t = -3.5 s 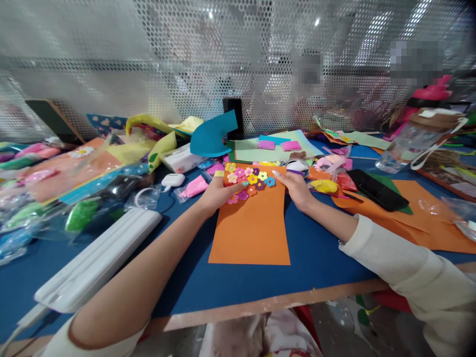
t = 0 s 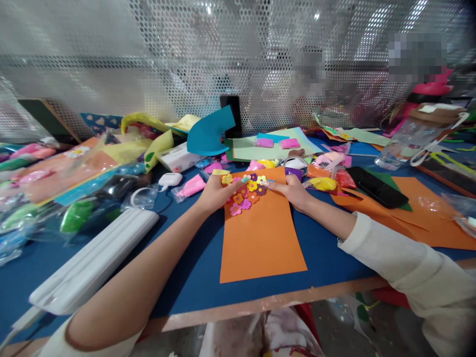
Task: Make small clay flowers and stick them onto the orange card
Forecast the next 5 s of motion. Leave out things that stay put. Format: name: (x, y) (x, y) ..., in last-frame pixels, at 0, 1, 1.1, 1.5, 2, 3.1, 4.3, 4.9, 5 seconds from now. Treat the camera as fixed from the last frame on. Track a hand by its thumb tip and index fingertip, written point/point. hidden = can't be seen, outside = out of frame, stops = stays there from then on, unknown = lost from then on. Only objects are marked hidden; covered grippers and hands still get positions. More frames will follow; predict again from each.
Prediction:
orange card with clay flowers: (259, 220) (260, 220) (260, 219) (260, 219) (262, 218) (262, 211) (257, 270) (261, 275) (261, 275)
left hand: (250, 181)/(240, 186) (249, 185)/(233, 190) (247, 185)/(232, 190) (245, 184)/(235, 188) (248, 181)/(241, 180) (249, 190)/(240, 179) (246, 221)/(215, 236) (242, 220)/(217, 236) (242, 224)/(218, 241)
right hand: (264, 184)/(263, 182) (263, 184)/(262, 181) (264, 181)/(262, 181) (264, 183)/(264, 186) (262, 187)/(263, 184) (265, 179)/(265, 178) (277, 198)/(278, 199) (281, 234)/(287, 226) (278, 230)/(289, 227)

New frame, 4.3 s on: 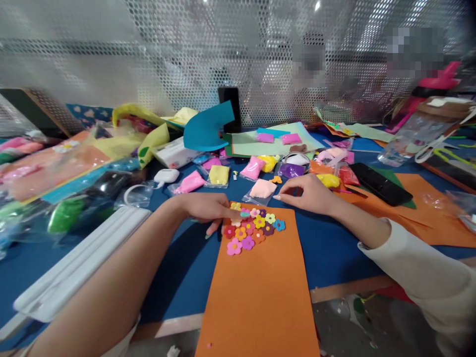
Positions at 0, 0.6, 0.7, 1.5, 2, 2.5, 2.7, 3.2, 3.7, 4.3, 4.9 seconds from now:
orange card with clay flowers: (260, 273) (264, 277) (264, 277) (264, 277) (264, 277) (270, 249) (268, 243) stops
small bag of peach clay: (261, 190) (261, 190) (261, 190) (261, 191) (273, 197) (284, 181) (285, 181) (281, 188) (274, 198) (276, 192) (276, 194)
left hand: (248, 220)/(215, 236) (243, 219)/(217, 235) (243, 223)/(218, 241) (243, 228)/(219, 244) (247, 229)/(219, 245) (246, 209)/(222, 220) (245, 198)/(223, 207) (256, 183)/(256, 184) (260, 190)/(262, 186) (264, 186)/(255, 203) (259, 193)/(261, 198)
right hand: (279, 196)/(280, 197) (283, 233)/(290, 225) (281, 229)/(291, 225) (273, 202)/(264, 186) (273, 207)/(272, 191) (281, 188)/(281, 171) (277, 189)/(281, 170) (278, 191)/(293, 199) (277, 200)/(275, 200) (279, 194)/(277, 196) (273, 197)/(285, 202)

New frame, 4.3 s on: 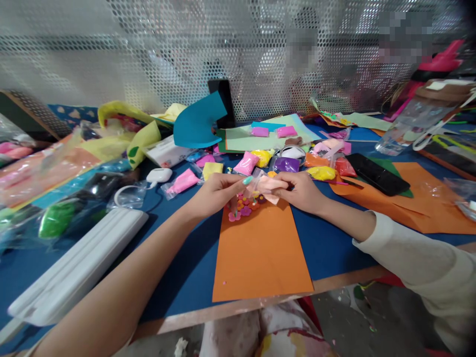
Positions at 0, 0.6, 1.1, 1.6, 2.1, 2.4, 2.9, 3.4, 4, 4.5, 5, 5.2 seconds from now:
small bag of peach clay: (269, 186) (269, 189) (269, 190) (271, 197) (268, 193) (270, 193) (269, 186) (269, 192) (268, 191) (269, 185) stops
small piece of peach clay: hidden hidden hidden hidden hidden hidden hidden hidden hidden (246, 177) (248, 183) (252, 188)
left hand: (255, 182)/(248, 198) (252, 188)/(254, 194) (253, 190)/(255, 188) (264, 200)/(258, 208) (257, 191)/(254, 197) (263, 191)/(262, 200) (250, 183)/(251, 189) (261, 196)/(255, 202) (258, 191)/(258, 190) (252, 179)/(248, 182) (248, 189)/(248, 176) (251, 193)/(257, 189)
right hand: (272, 189)/(271, 191) (267, 192)/(280, 197) (266, 190)/(284, 195) (270, 193)/(284, 199) (269, 187)/(282, 197) (271, 188)/(281, 200) (271, 181)/(289, 191) (268, 189)/(282, 197) (268, 188)/(276, 196) (272, 182)/(286, 193) stops

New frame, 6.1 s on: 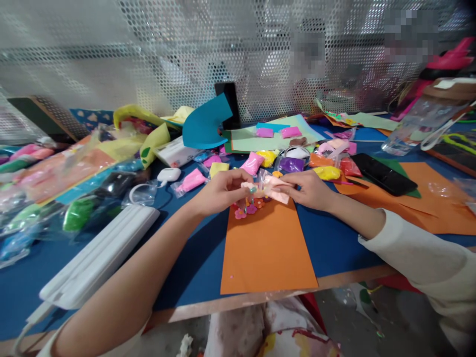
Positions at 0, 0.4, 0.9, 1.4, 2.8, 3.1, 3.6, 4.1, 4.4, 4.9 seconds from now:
small bag of peach clay: (274, 188) (283, 169) (301, 147) (310, 154) stops
small piece of peach clay: (248, 185) (248, 182) (247, 180) (260, 183) (279, 183) (275, 183) (279, 183) (275, 180) (276, 183) (269, 196)
left hand: (258, 192)/(254, 189) (253, 186)/(251, 183) (241, 185)/(252, 178) (263, 188)/(267, 181) (253, 211)/(278, 185) (236, 187)/(251, 169) (250, 213)/(279, 184) (238, 186)/(259, 171) (248, 201)/(268, 181) (271, 198)/(273, 186)
right hand: (276, 187)/(282, 194) (288, 165)/(287, 161) (309, 150)/(308, 138) (265, 200)/(262, 181) (275, 186)/(271, 190) (276, 186)/(274, 187) (277, 184)/(273, 187) (278, 183)/(274, 184) (276, 185)/(271, 183) (267, 200)/(264, 204)

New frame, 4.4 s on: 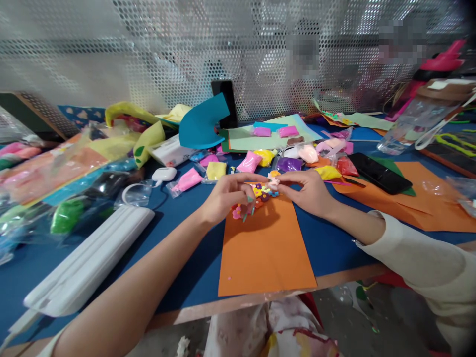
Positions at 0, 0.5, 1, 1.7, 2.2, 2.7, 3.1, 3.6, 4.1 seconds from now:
small piece of peach clay: (274, 182) (267, 195) (268, 185) (268, 193) (263, 177) (267, 189) (272, 192) (270, 183) (268, 197)
left hand: (246, 200)/(266, 180) (269, 197)/(271, 185) (260, 189)/(259, 186) (271, 202)/(270, 189) (252, 174)/(252, 171) (268, 193)/(272, 181) (271, 196)/(272, 192) (266, 190)/(263, 181) (270, 194)/(271, 199)
right hand: (274, 185)/(269, 183) (265, 200)/(262, 203) (271, 182)/(271, 189) (265, 197)/(260, 203) (274, 178)/(267, 185) (263, 204)/(257, 196) (263, 197)/(262, 200) (268, 175)/(262, 185) (262, 207)/(255, 212)

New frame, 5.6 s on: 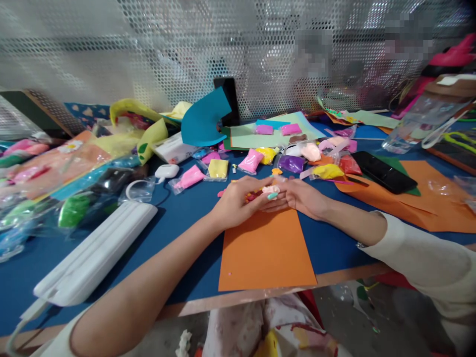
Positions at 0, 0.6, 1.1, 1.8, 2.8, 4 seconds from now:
left hand: (271, 194)/(273, 188) (264, 183)/(260, 170) (265, 183)/(261, 195) (269, 186)/(256, 205) (256, 172)/(252, 168) (274, 198)/(277, 202)
right hand: (274, 179)/(260, 200) (265, 216)/(255, 201) (265, 207)/(256, 213) (266, 206)/(254, 211) (265, 211)/(253, 207) (258, 212)/(276, 218)

